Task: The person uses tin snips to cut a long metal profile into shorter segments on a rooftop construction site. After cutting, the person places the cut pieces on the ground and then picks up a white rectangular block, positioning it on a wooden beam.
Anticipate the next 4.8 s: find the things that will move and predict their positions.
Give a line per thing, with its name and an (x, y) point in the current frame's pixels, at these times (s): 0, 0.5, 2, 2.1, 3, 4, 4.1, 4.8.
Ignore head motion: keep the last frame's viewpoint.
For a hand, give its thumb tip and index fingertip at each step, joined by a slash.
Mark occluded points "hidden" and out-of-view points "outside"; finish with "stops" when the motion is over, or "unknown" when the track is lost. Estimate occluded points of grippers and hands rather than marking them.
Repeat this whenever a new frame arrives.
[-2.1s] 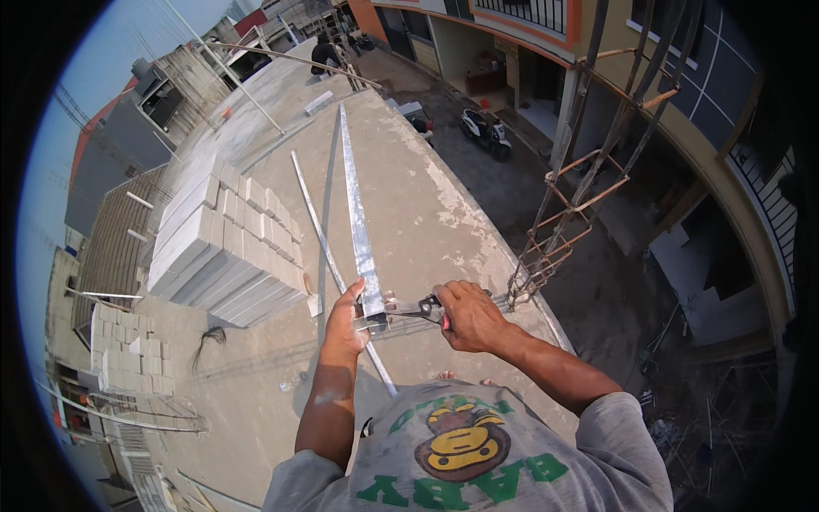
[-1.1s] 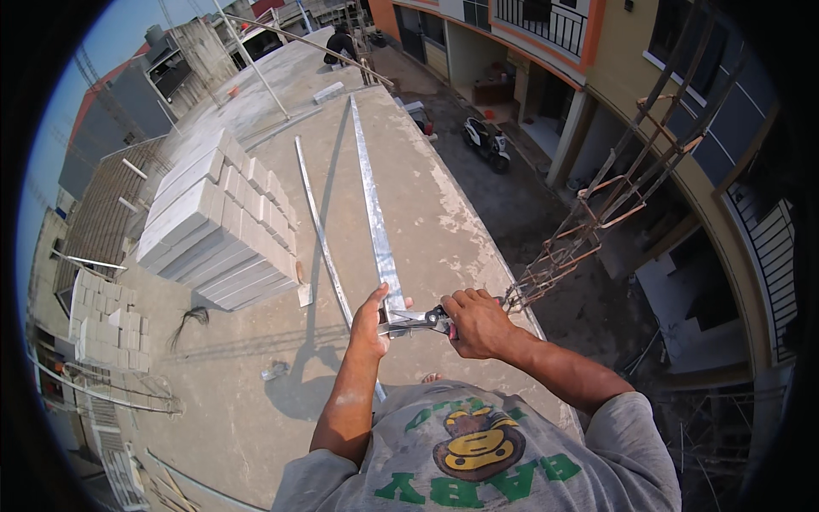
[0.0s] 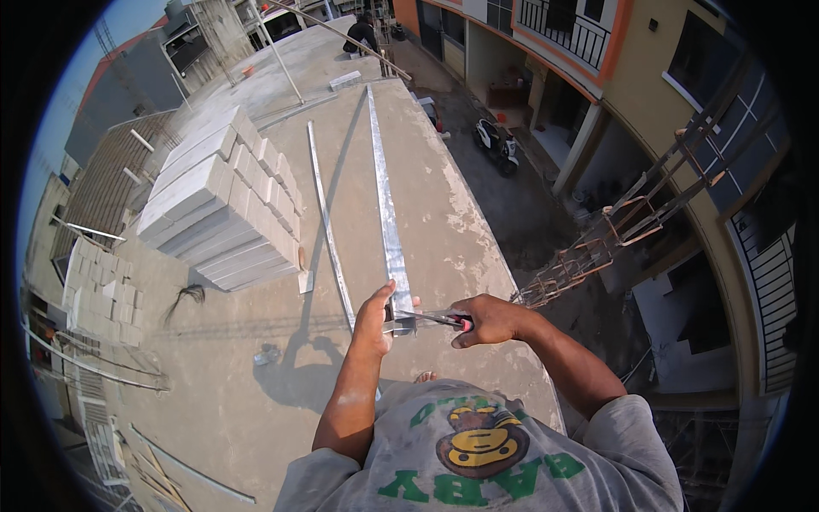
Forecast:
long metal profile: (385, 205) (386, 199) (401, 171) (401, 170) (411, 147) stops
red-handled tin snips: (450, 320) (460, 328) (461, 299) (461, 298) (496, 283) (467, 287) (470, 295) (466, 296)
left hand: (389, 282)/(400, 286) (376, 262)/(400, 262) (394, 214)/(437, 224) (394, 213)/(437, 223) (413, 193)/(446, 198) (403, 193)/(439, 203) stops
right hand: (459, 344)/(461, 328) (453, 347)/(464, 325) (445, 334)/(455, 311) (446, 334)/(455, 312) (473, 322)/(484, 298) (456, 318)/(471, 308) (459, 320)/(473, 311) (452, 326)/(468, 319)

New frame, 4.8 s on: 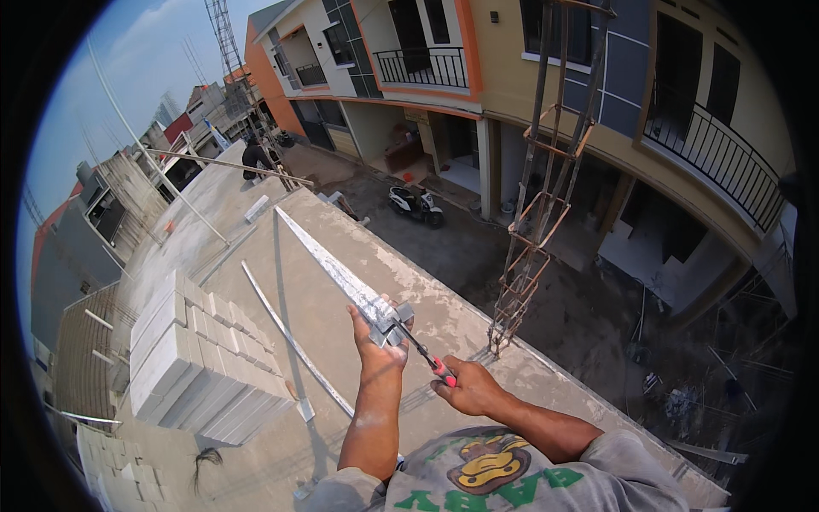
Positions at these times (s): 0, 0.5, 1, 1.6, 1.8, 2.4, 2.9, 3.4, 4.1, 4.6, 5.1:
long metal profile: (333, 266) (337, 261) (342, 261) (354, 270) (363, 263) (373, 256) (357, 251) (354, 254) (369, 280) (351, 302) (346, 310)
red-handled tin snips: (434, 362) (445, 358) (452, 357) (462, 368) (463, 353) (494, 351) (484, 340) (456, 321) (505, 371) (462, 360) (440, 383)
left hand: (346, 307)/(378, 298) (353, 299)/(386, 291) (365, 299)/(393, 291) (390, 303)/(418, 303) (408, 292)/(439, 294) (414, 278)/(445, 280) (395, 273)/(424, 271) (388, 276)/(420, 275) (420, 313)/(440, 316) (443, 371)/(454, 379) (414, 376)/(423, 391)
right hand: (436, 392)/(446, 379) (440, 383)/(459, 373) (440, 385)/(464, 364) (451, 396)/(473, 374) (448, 382)/(474, 362) (457, 361)/(492, 342) (449, 360)/(487, 335) (435, 349)/(471, 325) (476, 387)/(509, 365) (445, 379)/(465, 363) (433, 399)/(434, 403)

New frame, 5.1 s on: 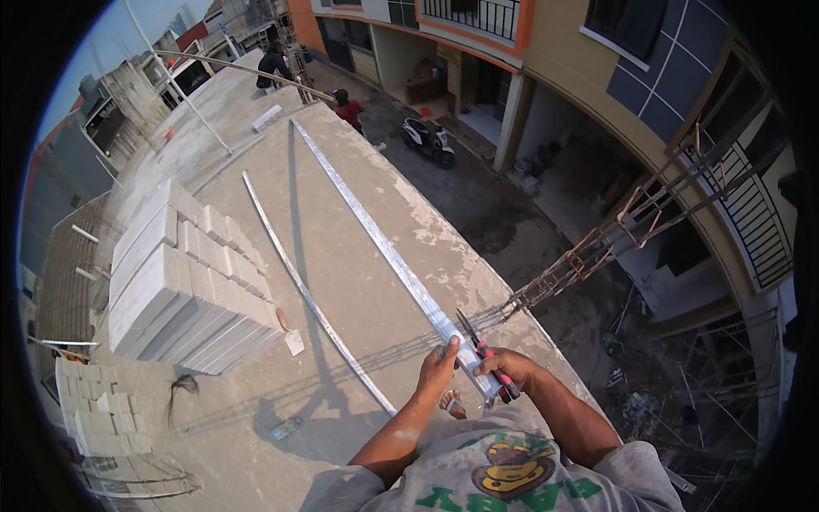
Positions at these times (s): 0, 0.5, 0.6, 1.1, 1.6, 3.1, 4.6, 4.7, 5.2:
long metal profile: (386, 251) (377, 248) (380, 246) (431, 266) (474, 318) (211, 366) (139, 325) (142, 338) (170, 354)
red-handled tin snips: (485, 355) (479, 369) (486, 368) (576, 401) (615, 451) (498, 374) (449, 284) (449, 281) (455, 301)
left hand: (454, 340)/(455, 355) (413, 276)/(417, 286) (419, 278)/(424, 287) (443, 278)/(455, 284) (507, 331)/(501, 335) (301, 372)/(220, 344) (102, 308)/(81, 326) (95, 313)/(76, 329) (153, 338)/(132, 357)
right hand: (477, 372)/(473, 373) (469, 394)/(475, 365) (479, 397)/(484, 366) (579, 436)/(576, 401) (614, 475)/(622, 445) (496, 398)/(506, 387) (433, 287)/(438, 287) (432, 286)/(438, 283) (445, 311)/(452, 299)

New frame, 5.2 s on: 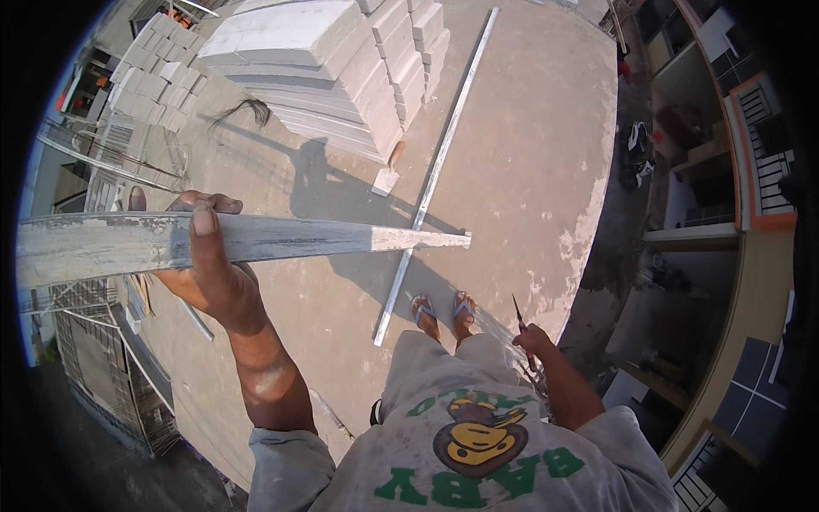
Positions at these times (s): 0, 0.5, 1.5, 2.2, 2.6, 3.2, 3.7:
long metal profile: (218, 239) (198, 197) (424, 38) (431, 193) (390, 115) outside outside
red-handled tin snips: (523, 330) (512, 310) (516, 317) (504, 289) (497, 256) stops
left hand: (199, 212)/(153, 193) (239, 173)/(159, 161) (496, 54)/(436, 20) (336, 51)/(325, 38) (358, 67)/(326, 53) (385, 50)/(358, 42) (423, 123)/(397, 93)
right hand: (511, 344)/(525, 338) (501, 321)/(515, 313) (507, 324)/(522, 325) (500, 292)/(520, 287) (487, 270)/(499, 270) (420, 59)/(448, 16) outside

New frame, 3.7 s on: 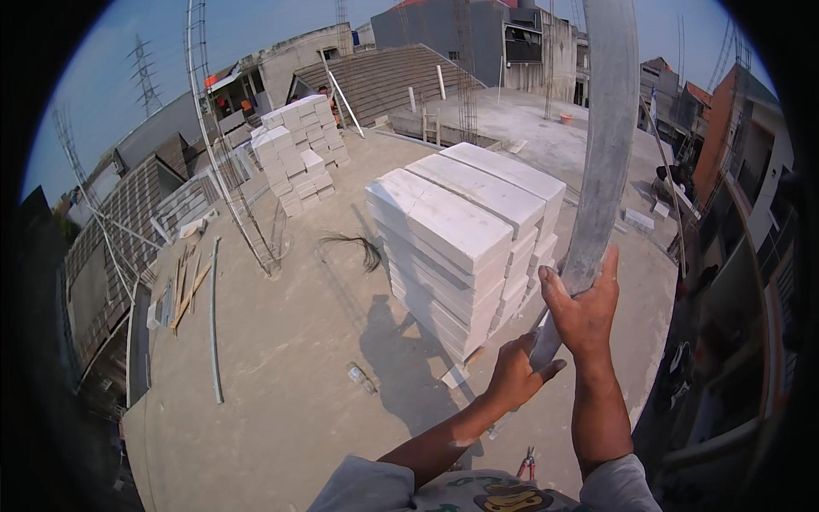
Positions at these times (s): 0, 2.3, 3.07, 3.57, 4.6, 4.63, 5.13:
long metal profile: (592, 230) hidden (697, 165) (695, 165) (717, 162) stops
left hand: (553, 367)/(542, 340) (609, 231)/(604, 236) (625, 203)/(621, 208) (606, 205)/(603, 211) (635, 222)/(631, 227) (634, 222)/(631, 227) (627, 215)/(623, 219)

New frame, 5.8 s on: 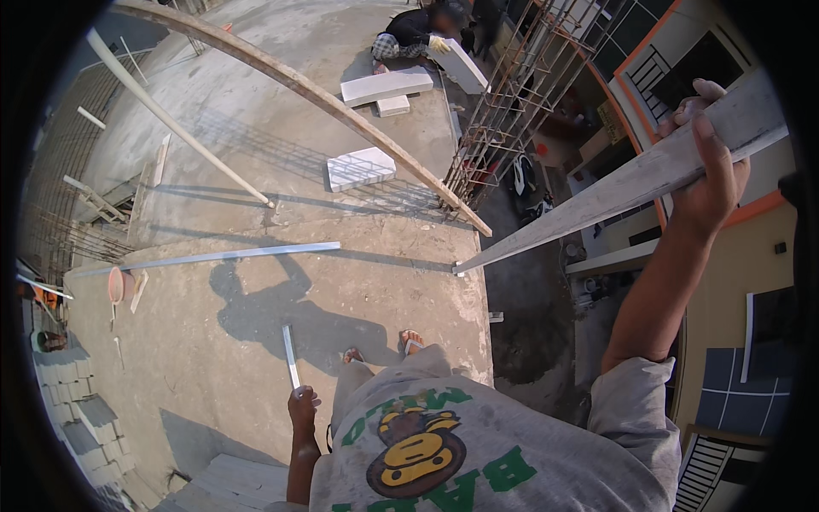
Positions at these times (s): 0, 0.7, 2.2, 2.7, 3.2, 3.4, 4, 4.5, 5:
long metal profile: (659, 170) (639, 139) (611, 117) (567, 154) hidden (128, 366) (212, 337) (317, 387) (319, 380)
left hand: (308, 389)/(308, 389) (313, 395)/(313, 395) (334, 395)/(332, 396) (358, 323)/(340, 320) (254, 260)/(214, 252) (198, 318)/(170, 311) (149, 368)/(147, 380) (367, 343)/(365, 357) (371, 345)/(370, 358)
right hand: (697, 124)/(689, 82) (672, 82)/(664, 53) (646, 52)/(647, 44) (621, 67)/(604, 55) (58, 372)/(35, 209) (226, 308)/(218, 256) (371, 235)/(379, 222) (357, 177)/(359, 159) (350, 173)/(350, 158)

